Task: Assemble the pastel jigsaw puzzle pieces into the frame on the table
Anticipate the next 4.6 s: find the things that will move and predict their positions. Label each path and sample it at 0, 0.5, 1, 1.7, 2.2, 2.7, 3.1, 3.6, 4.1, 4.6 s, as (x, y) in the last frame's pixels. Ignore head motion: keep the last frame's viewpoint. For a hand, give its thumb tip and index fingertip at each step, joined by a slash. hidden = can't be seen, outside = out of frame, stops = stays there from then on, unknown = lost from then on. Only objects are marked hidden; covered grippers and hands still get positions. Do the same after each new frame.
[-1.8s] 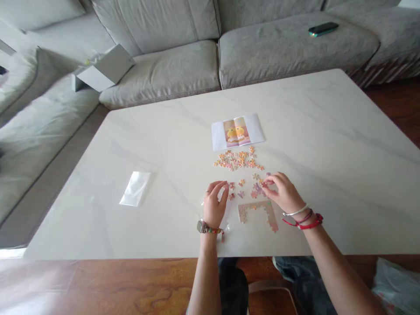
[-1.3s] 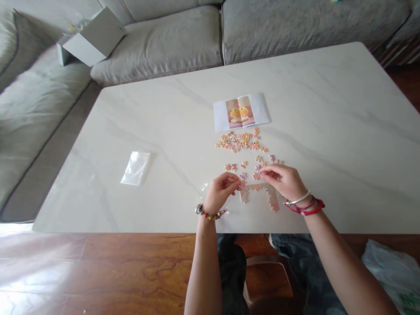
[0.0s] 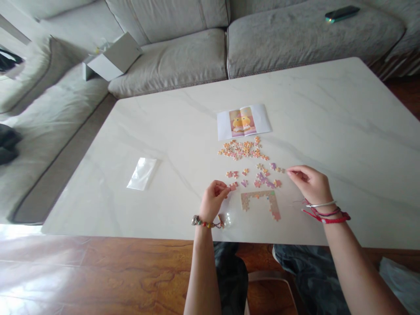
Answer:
pink puzzle piece: (278, 184) (277, 182) (259, 195) (292, 181) (285, 182) stops
green-peach puzzle piece: (281, 170) (281, 170) (281, 170) (281, 170) (281, 170) (281, 170) (281, 170) (280, 170) (249, 208) (250, 213)
left hand: (230, 189)/(226, 189) (240, 198)/(238, 199) (229, 190)/(229, 190) (220, 186)/(220, 185) (220, 187)/(221, 185) (218, 186)/(218, 184) (219, 185)/(219, 183) (216, 187)/(217, 184) (222, 196)/(224, 193) (231, 207)/(233, 203)
right hand: (290, 174)/(288, 174) (280, 183)/(276, 179) (263, 197)/(261, 196) (296, 183)/(293, 180) (284, 181)/(283, 176) (298, 172)/(294, 171) (291, 173)/(288, 170) (283, 172)/(283, 171) (251, 206)/(252, 207) (252, 214)/(253, 213)

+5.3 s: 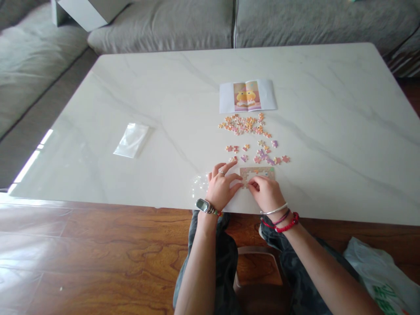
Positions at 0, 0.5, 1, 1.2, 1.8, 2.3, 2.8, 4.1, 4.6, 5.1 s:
left hand: (241, 184)/(242, 182) (240, 184)/(242, 178) (239, 185)/(244, 178) (242, 184)/(245, 177) (217, 156)/(213, 148) (228, 159)/(228, 153) (228, 162)/(229, 157) (233, 171)/(234, 164) stops
right hand: (252, 185)/(249, 188) (248, 186)/(244, 188) (282, 165)/(275, 163) (297, 158)/(291, 156) (293, 161)/(289, 155) (286, 161)/(283, 154) (287, 163)/(280, 157) (290, 163)/(288, 162) (292, 161)/(290, 163) (289, 164)/(287, 162)

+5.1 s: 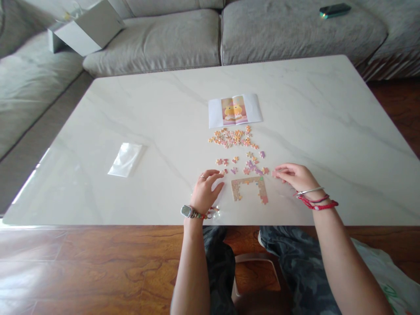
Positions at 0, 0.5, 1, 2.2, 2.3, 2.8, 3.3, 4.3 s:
left hand: (222, 184)/(224, 178) (222, 184)/(225, 178) (224, 184)/(226, 178) (223, 184)/(226, 178) (223, 183)/(226, 178) (223, 184)/(225, 178) (221, 183)/(224, 178) (214, 179)/(217, 175)

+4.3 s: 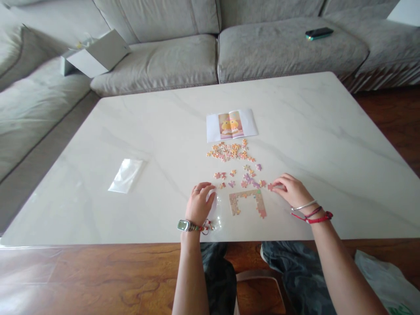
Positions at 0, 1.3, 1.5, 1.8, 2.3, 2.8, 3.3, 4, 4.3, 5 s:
left hand: (213, 193)/(216, 189) (211, 190)/(214, 185) (210, 190)/(213, 185) (211, 191)/(214, 186) (210, 191)/(213, 187) (211, 191)/(213, 186) (212, 191)/(215, 186) (212, 191)/(215, 186) (212, 191)/(215, 186) (198, 198)/(202, 192)
right hand: (274, 189)/(273, 188) (274, 179)/(271, 177) (274, 179)/(270, 177) (274, 178)/(270, 176) (273, 178)/(269, 177) (275, 177)/(271, 177) (276, 177)/(272, 176) (277, 177)/(273, 176) (253, 186)/(248, 178) (239, 188)/(239, 188)

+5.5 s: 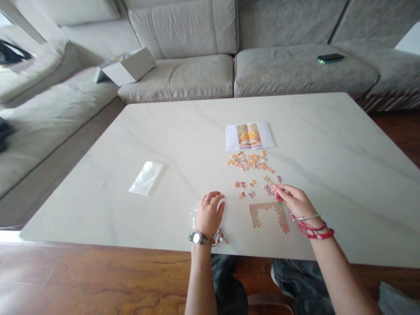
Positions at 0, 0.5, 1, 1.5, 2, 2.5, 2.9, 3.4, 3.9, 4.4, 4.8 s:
pink puzzle piece: (275, 189) (297, 197) (290, 218) (292, 213) (294, 186) (288, 184) stops
left hand: (222, 202)/(225, 198) (231, 200)/(236, 196) (237, 200)/(239, 195) (236, 200)/(238, 195) (231, 197)/(233, 193) (231, 186)/(233, 182) (231, 184)/(234, 180) (230, 184)/(233, 180) (230, 185)/(232, 181) (230, 185)/(233, 181) (231, 191)/(234, 187)
right hand: (277, 190)/(271, 189) (299, 198)/(295, 199) (293, 221)/(289, 218) (293, 215)/(293, 215) (297, 186)/(295, 185) (292, 178)/(289, 177) (295, 175)/(291, 175) (303, 174)/(299, 175) (299, 179)/(296, 178) (284, 194)/(280, 194) (288, 190)/(287, 191)

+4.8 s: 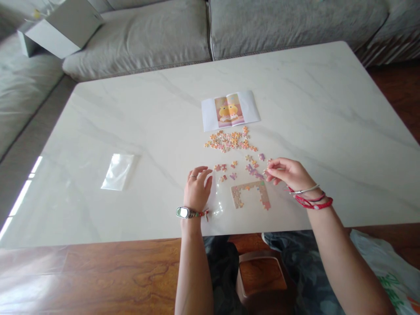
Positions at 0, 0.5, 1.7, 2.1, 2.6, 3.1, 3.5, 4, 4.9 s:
peach puzzle piece: (266, 173) (250, 201) (240, 207) stops
left hand: (210, 178)/(213, 172) (215, 192)/(218, 186) (235, 205)/(236, 200) (237, 207)/(236, 201) (237, 207)/(236, 199) (239, 208)/(237, 199) (240, 205)/(237, 196) (241, 207)/(243, 188) (221, 181)/(223, 179)
right hand: (268, 171)/(269, 172) (252, 203)/(253, 202) (243, 213)/(240, 211) (244, 214)/(241, 212) (254, 206)/(245, 200) (264, 190)/(259, 179) (263, 201)/(254, 185) (264, 201)/(255, 187) (272, 171)/(265, 165)

